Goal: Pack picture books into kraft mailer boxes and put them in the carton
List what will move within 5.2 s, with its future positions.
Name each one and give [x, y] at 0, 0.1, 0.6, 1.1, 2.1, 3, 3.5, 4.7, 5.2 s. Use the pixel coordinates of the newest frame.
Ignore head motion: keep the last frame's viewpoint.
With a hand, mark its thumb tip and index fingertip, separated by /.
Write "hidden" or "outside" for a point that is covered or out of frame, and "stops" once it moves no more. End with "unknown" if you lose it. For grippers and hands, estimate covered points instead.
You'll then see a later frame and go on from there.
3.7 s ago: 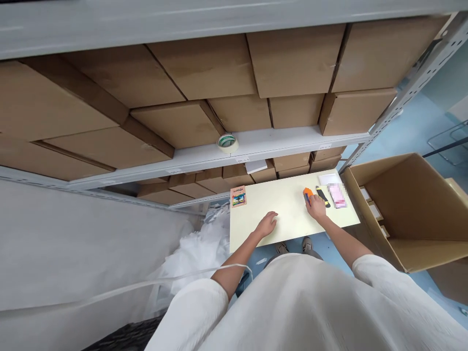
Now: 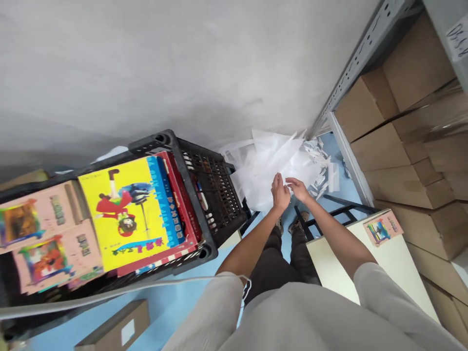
small pink picture book: [382, 228] [382, 228] [382, 228] [382, 228] [382, 228] [379, 228] hidden [367, 298] [365, 297]
white foam wrapping sheet: [278, 175] [279, 177] [304, 190] [337, 250] [345, 271] [334, 244] [332, 244] [348, 268] [347, 270]
left hand: [285, 186]/[280, 172] [286, 183]/[282, 169] [304, 187]/[306, 165] [336, 251]/[349, 240] [338, 270]/[346, 251] [327, 255]/[343, 247] [324, 256]/[343, 248] [343, 290]/[357, 283] [335, 292]/[354, 290]
right hand: [288, 185]/[285, 181] [288, 188]/[285, 182] [315, 200]/[314, 197] [363, 275]/[364, 269] [355, 302]/[360, 287] [371, 244]/[372, 244] unknown

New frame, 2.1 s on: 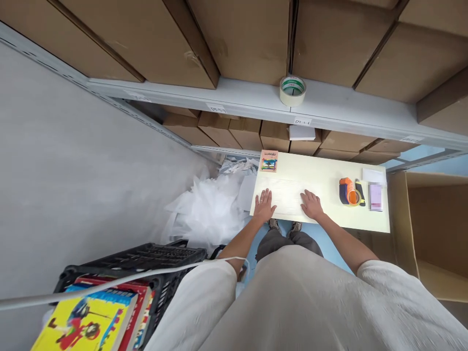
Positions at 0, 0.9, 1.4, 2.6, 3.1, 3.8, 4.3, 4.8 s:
small pink picture book: [269, 162] [268, 161] hidden [300, 195] [302, 196] [300, 193] [300, 193] [296, 191]
white foam wrapping sheet: [282, 199] [264, 196] [264, 197] [281, 196] [284, 197] [279, 196] stops
left hand: [276, 203]/[272, 190] [268, 205]/[270, 190] [269, 207]/[270, 191] [291, 207]/[295, 195] [292, 213]/[300, 200] [291, 209]/[298, 198] [291, 210]/[301, 199] [300, 201]/[297, 196]
right hand: [303, 204]/[300, 194] [276, 172]/[280, 170] unknown

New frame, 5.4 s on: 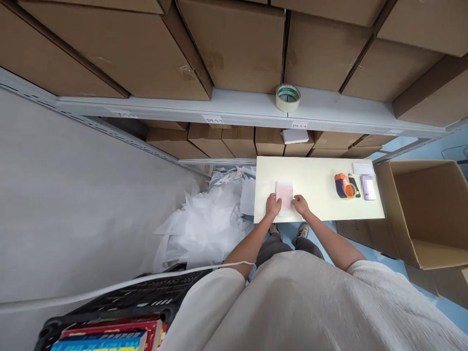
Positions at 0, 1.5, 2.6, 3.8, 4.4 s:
small pink picture book: [284, 197] [303, 188] stops
white foam wrapping sheet: [273, 196] [296, 189] stops
black and yellow utility knife: [354, 186] [354, 186] [353, 185] hidden [290, 189]
left hand: [279, 199]/[276, 195] [302, 190]/[303, 188] [317, 199]/[320, 194] [303, 202]/[306, 197] [269, 209]/[271, 202]
right hand: [293, 201]/[293, 198] [308, 189]/[308, 188] [356, 195]/[353, 190] unknown

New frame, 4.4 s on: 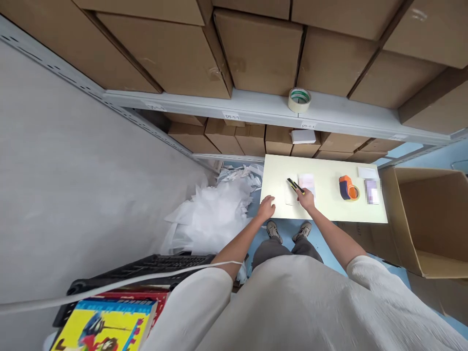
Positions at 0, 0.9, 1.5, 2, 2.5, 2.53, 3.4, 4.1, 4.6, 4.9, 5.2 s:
black and yellow utility knife: [295, 186] [292, 200] [296, 204] [317, 188] [346, 163] [350, 160] [367, 115] [376, 116] stops
left hand: [273, 205]/[275, 198] [272, 206]/[274, 200] [271, 204]/[274, 199] [275, 203]/[278, 197] [289, 194]/[292, 189] [290, 193]/[293, 188] [294, 191]/[294, 187] [291, 196]/[292, 183] [284, 202]/[282, 185] [279, 201]/[279, 187] [279, 200]/[280, 187]
right hand: [297, 188]/[298, 194] [292, 202]/[295, 206] [297, 206]/[300, 213] [320, 192]/[318, 198] [348, 171]/[342, 169] [354, 165]/[346, 164] [375, 122]/[371, 113] [310, 193]/[309, 184] [306, 195]/[312, 185] [306, 196]/[313, 189] [306, 194]/[312, 189]

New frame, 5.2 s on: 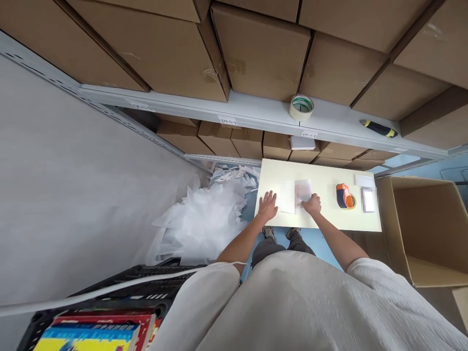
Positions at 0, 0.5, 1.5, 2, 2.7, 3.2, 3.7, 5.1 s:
small pink picture book: [303, 195] [291, 195] [278, 185] [269, 174] [274, 177] stops
white foam wrapping sheet: [296, 197] [289, 195] [278, 185] [269, 174] [274, 177] stops
left hand: [276, 207]/[277, 193] [277, 196]/[278, 192] [270, 193]/[270, 185] [268, 193]/[269, 184] [272, 199]/[273, 189] [288, 204]/[288, 192] [296, 236]/[291, 222] outside
right hand: [303, 202]/[310, 197] [300, 192]/[298, 199] [283, 189]/[283, 188] [276, 178]/[277, 178] [294, 194]/[293, 193] [311, 203]/[308, 199] [313, 220]/[308, 219] outside

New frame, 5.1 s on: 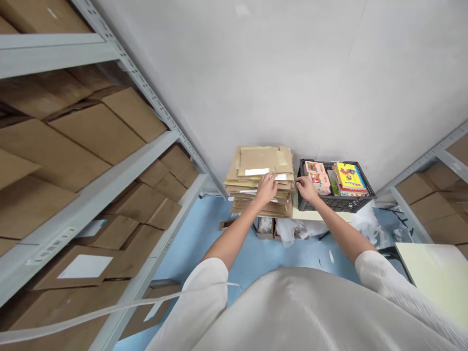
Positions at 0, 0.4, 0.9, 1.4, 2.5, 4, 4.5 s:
flat kraft mailer box: [265, 162] [263, 162] [265, 163] [275, 167] [462, 264] outside outside
left hand: [276, 182]/[279, 174] [250, 172]/[248, 166] [253, 173]/[251, 167] [258, 175]/[257, 171] [414, 241]/[416, 237] [453, 273]/[456, 272] [449, 270]/[450, 265]
right hand: [298, 183]/[296, 181] [284, 170]/[288, 169] [290, 169]/[293, 166] [301, 175]/[303, 171] outside unknown

